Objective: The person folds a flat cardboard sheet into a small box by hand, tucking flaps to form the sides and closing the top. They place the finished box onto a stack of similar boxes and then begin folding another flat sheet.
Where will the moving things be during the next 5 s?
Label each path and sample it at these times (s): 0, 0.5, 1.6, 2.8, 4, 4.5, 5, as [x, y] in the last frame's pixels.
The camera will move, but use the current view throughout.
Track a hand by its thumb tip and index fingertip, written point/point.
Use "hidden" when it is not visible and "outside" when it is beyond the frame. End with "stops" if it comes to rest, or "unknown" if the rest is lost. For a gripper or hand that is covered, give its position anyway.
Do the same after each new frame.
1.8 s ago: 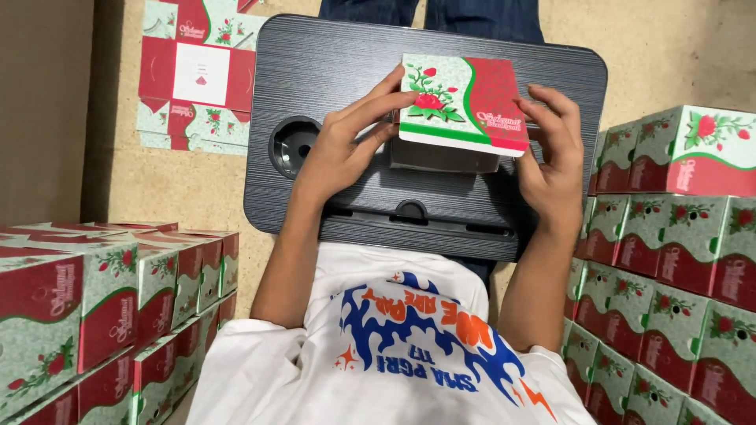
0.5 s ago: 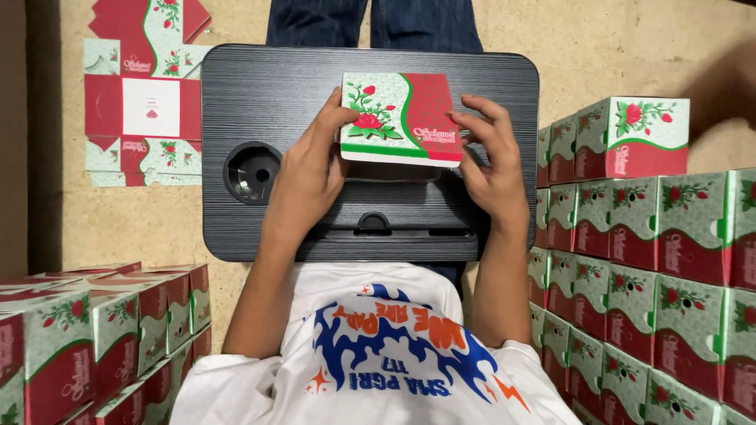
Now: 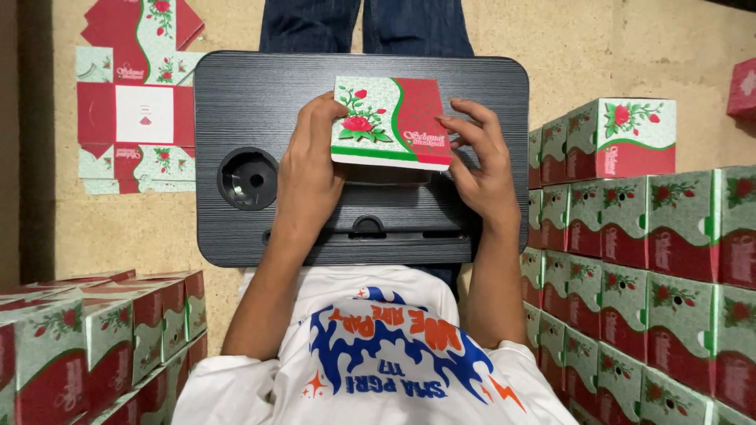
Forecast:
red and green floral box: [389, 128] [389, 126] [387, 124] [372, 118] [682, 35] [676, 118] [681, 121]
left hand: [343, 141]/[347, 109] [334, 140]/[351, 103] [339, 163]/[339, 82] [365, 177]/[358, 121] [535, 103]/[595, 11] [617, 106]/[678, 86] [616, 101]/[685, 101]
right hand: [441, 146]/[443, 117] [438, 149]/[443, 118] [437, 148]/[437, 119] [417, 171]/[410, 157] [439, 221]/[457, 181] [429, 219]/[442, 190] [443, 225]/[446, 209]

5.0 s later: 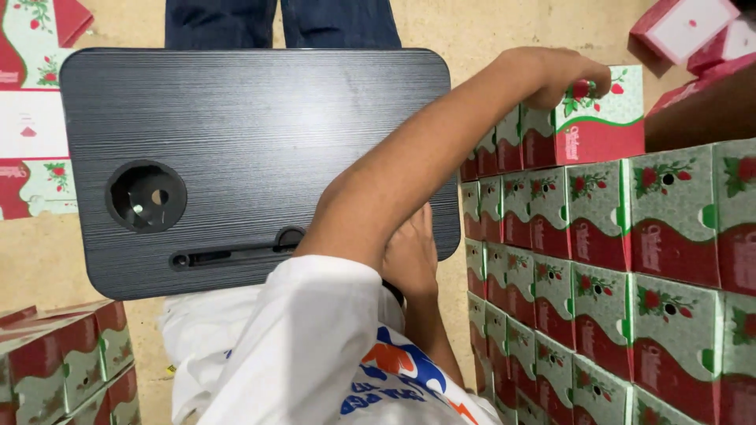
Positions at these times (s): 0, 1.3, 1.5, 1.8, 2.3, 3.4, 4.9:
flat floral cardboard box sheet: [28, 124] [28, 124] [28, 124] outside outside [341, 158] [293, 141]
left hand: [534, 96]/[597, 94] [112, 197]/[102, 179] [88, 184]/[90, 180] outside outside [350, 172]/[350, 126] [330, 125]/[325, 88]
right hand: [371, 235]/[374, 217] [343, 231]/[357, 197] [344, 233]/[358, 197] [346, 233]/[357, 196] [346, 235]/[356, 197] [406, 140]/[403, 117] [341, 89]/[333, 76]

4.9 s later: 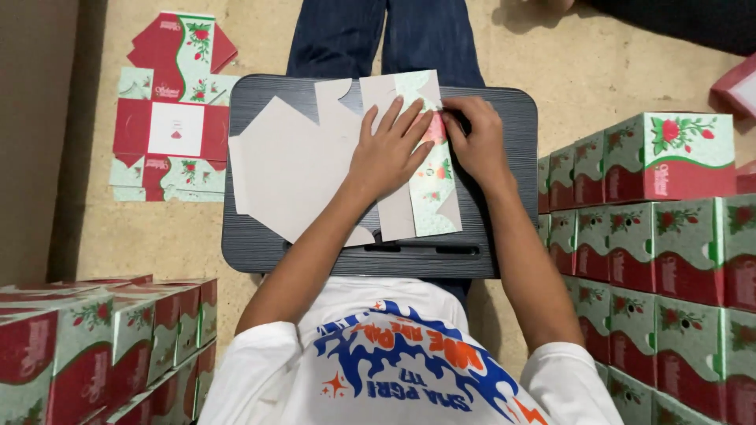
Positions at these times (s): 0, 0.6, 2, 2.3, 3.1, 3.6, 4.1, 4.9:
flat floral cardboard box sheet: [392, 157] [397, 156] [440, 168] [468, 165] [400, 161] stops
left hand: [433, 144]/[432, 114] [429, 142]/[429, 112] [385, 184]/[379, 149] [407, 185]/[403, 149] [344, 125]/[332, 95] [419, 163]/[411, 124] stops
right hand: [445, 116]/[441, 105] [446, 108]/[453, 100] [530, 190]/[547, 148] [548, 167]/[534, 152] [419, 185]/[411, 159] [441, 121]/[439, 117] [438, 117]/[450, 117] [443, 194]/[452, 196]

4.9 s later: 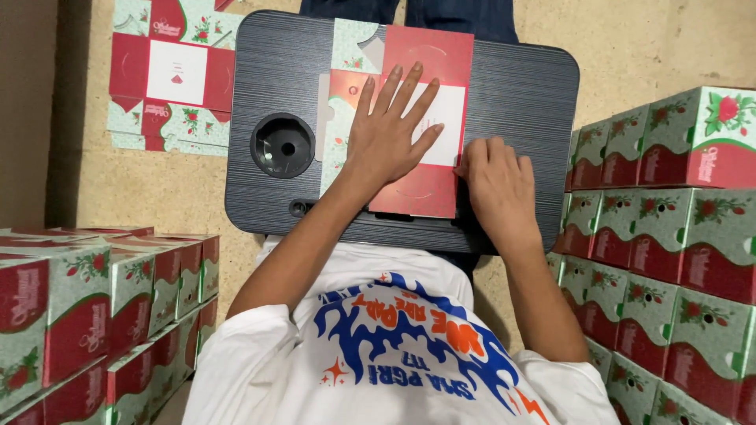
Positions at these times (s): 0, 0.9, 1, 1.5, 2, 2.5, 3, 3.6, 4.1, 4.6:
flat floral cardboard box sheet: [422, 123] [432, 125] [436, 127] [511, 123] [413, 93] [373, 121] [368, 108] stops
left hand: [441, 124]/[437, 79] [367, 158]/[338, 118] [377, 169]/[347, 127] [410, 186]/[403, 142] [432, 197]/[431, 175] [473, 150]/[467, 125] [458, 104]/[457, 62] [456, 100]/[455, 59] [453, 101]/[457, 60] [332, 139]/[285, 111]
right hand: [465, 163]/[475, 165] [429, 221]/[444, 180] [425, 226]/[444, 178] [515, 211]/[504, 208] [433, 221]/[426, 161] [401, 211]/[395, 178] [472, 88]/[477, 87] [467, 109]/[478, 112] [463, 172]/[466, 174] [411, 225]/[432, 179]

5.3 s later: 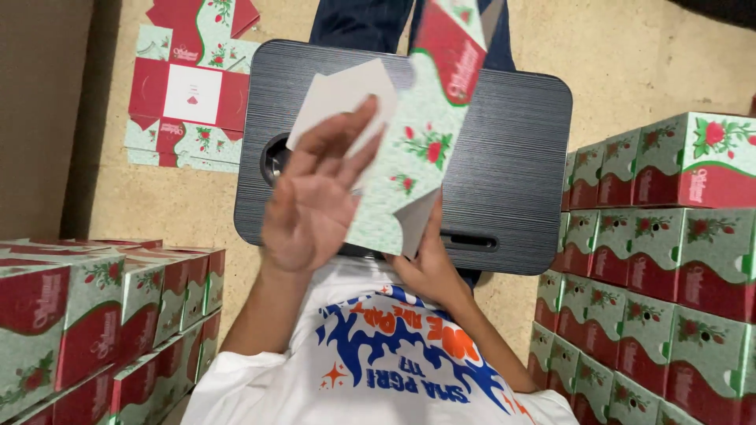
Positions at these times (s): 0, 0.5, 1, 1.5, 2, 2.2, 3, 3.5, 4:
flat floral cardboard box sheet: [431, 148] [432, 169] [392, 146] stops
left hand: [283, 173]/[350, 114] [456, 195]/[465, 175] [421, 163]/[429, 145] [441, 161]/[447, 147] [446, 181]/[462, 129] [445, 181]/[466, 136] [444, 165]/[443, 127] [453, 205]/[444, 136] [442, 150]/[447, 133]
right hand: [393, 250]/[438, 194] [485, 234]/[513, 205] [475, 207]/[466, 182] [460, 189]/[493, 150] [460, 178]/[498, 132] [459, 179]/[489, 124] [504, 146]/[515, 108] [517, 101]/[496, 98] [467, 148]/[459, 123]

